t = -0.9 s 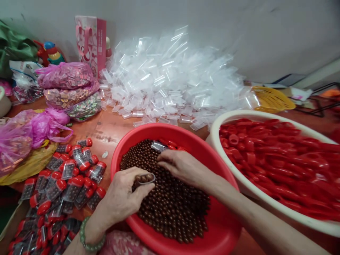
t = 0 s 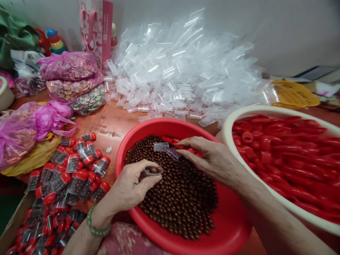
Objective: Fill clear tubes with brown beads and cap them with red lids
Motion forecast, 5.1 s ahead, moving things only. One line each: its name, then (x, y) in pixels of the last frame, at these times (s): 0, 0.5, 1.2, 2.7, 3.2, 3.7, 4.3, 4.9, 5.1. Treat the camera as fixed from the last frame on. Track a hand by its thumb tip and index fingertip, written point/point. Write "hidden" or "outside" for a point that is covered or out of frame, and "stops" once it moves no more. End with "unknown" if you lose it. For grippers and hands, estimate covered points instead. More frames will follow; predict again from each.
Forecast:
clear plastic tube: (152, 172) (153, 178) (149, 169) (140, 165) (140, 165) (140, 164) (142, 169) stops
red plastic lid: hidden hidden (168, 138) hidden hidden hidden (145, 161) stops
left hand: (162, 180)/(165, 176) (159, 183)/(161, 186) (157, 172)/(160, 172) (159, 165)/(155, 155) unknown
right hand: (179, 151)/(174, 148) (157, 183)/(155, 183) (175, 141)/(173, 145) unknown

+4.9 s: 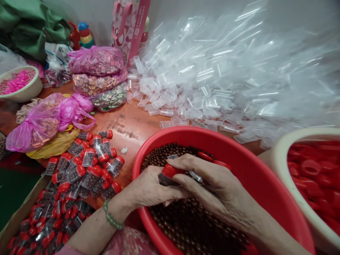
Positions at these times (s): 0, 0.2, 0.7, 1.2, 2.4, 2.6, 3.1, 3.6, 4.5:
clear plastic tube: (166, 178) (166, 177) (169, 179) (169, 182) (159, 182) (158, 182) (158, 178) (160, 181) hidden
red plastic lid: (172, 171) (170, 169) (175, 171) (172, 175) (161, 168) (160, 168) (161, 163) (160, 169) hidden
left hand: (204, 196)/(175, 197) (200, 195)/(176, 198) (202, 200)/(176, 201) (195, 202)/(179, 204) (159, 154)/(174, 169) (159, 154)/(169, 171) (152, 148)/(182, 167) (156, 155)/(166, 173) (85, 164)/(79, 155)
right hand: (174, 173)/(164, 168) (173, 174)/(166, 168) (174, 174)/(169, 168) (175, 183)/(169, 179) (161, 187)/(156, 159) (160, 189)/(154, 161) (159, 183)/(154, 157) (159, 189)/(153, 160) (214, 159)/(203, 154)

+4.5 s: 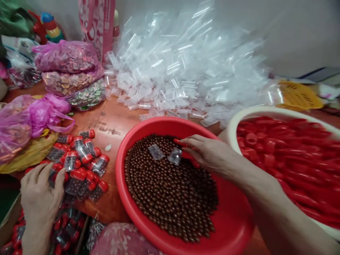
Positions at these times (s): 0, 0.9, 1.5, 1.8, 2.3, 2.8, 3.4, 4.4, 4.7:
clear plastic tube: (156, 152) (158, 170) (160, 185) (158, 185) (155, 181) (153, 171) (150, 165) (145, 165) (145, 165)
red plastic lid: hidden (189, 156) (189, 156) (189, 156) (189, 156) (189, 153) (190, 150) (168, 171) (173, 170)
left hand: (65, 171)/(58, 163) (140, 168)/(145, 170) (164, 199)/(162, 182) (162, 189)/(165, 185) (161, 183)/(164, 180) (161, 178)/(162, 174) (160, 174)/(161, 167) (162, 170)/(155, 165) (162, 169)/(156, 166)
right hand: (185, 146)/(176, 142) (155, 183)/(157, 185) (158, 179)/(164, 179) (154, 179)/(158, 181) (151, 182)/(155, 184) (190, 156)/(184, 157) (190, 152)/(186, 148) (171, 174)/(158, 164) (173, 173)/(171, 168)

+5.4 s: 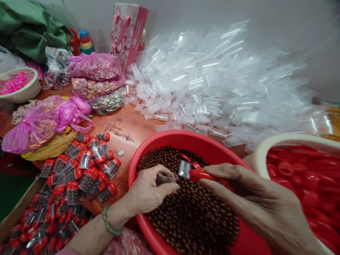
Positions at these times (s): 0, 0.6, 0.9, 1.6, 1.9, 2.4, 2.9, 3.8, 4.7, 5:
red plastic lid: (201, 175) (197, 172) (199, 168) hidden hidden hidden hidden hidden (198, 173) (193, 174)
left hand: (180, 188)/(176, 183) (184, 191)/(187, 188) (184, 190)/(186, 184) (184, 195)/(185, 192) (182, 194)/(186, 191) (188, 195)/(178, 193) (180, 191)/(176, 186) (189, 191)/(171, 181) (179, 187)/(172, 183) (182, 195)/(177, 191)
right hand: (198, 181)/(199, 174) (199, 175)/(202, 170) (200, 171)/(194, 159) (168, 210)/(164, 214) (170, 208)/(165, 212) (178, 184)/(175, 186) (182, 186)/(165, 181) (175, 186)/(165, 175) (192, 164)/(185, 167) (193, 168)/(181, 159)

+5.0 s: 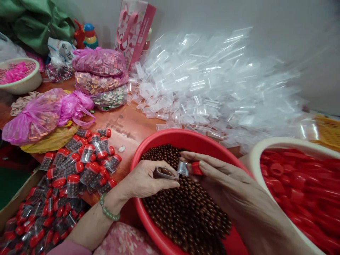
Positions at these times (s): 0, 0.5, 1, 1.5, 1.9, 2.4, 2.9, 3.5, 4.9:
clear plastic tube: (165, 174) (191, 188) (187, 182) (182, 176) (181, 175) (177, 177) (174, 173) (163, 171) (164, 174)
red plastic lid: (197, 168) (241, 180) (206, 174) (195, 168) (200, 163) (186, 170) (178, 166) (166, 163) (169, 167)
left hand: (184, 189)/(179, 185) (195, 199)/(193, 195) (199, 198)/(185, 196) (193, 191)/(191, 186) (192, 189)/(187, 185) (197, 192)/(188, 190) (196, 182)/(180, 193) (192, 182)/(176, 191) (186, 193)/(172, 193)
right hand: (196, 163)/(185, 154) (201, 172)/(206, 164) (183, 173)/(190, 173) (186, 170)/(183, 165) (191, 167)/(190, 160) (181, 174)/(181, 169) (167, 193)/(174, 163) (161, 183)/(165, 159) (174, 180)/(169, 167)

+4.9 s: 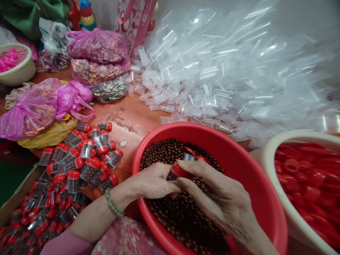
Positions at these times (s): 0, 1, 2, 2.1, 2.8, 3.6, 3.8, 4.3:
clear plastic tube: (173, 176) (226, 192) hidden hidden (97, 156) stops
clear plastic tube: (189, 158) hidden (189, 159) (183, 158) (171, 179) (178, 188) (180, 181) (179, 176)
red plastic lid: (181, 170) (215, 172) hidden hidden (104, 154) stops
right hand: (180, 179)/(176, 165) (181, 182)/(192, 159) (196, 164)/(187, 156) (188, 165)/(182, 154) (175, 187)/(164, 177) (202, 207)/(179, 190) (200, 199)/(177, 185) (196, 189)/(182, 179)

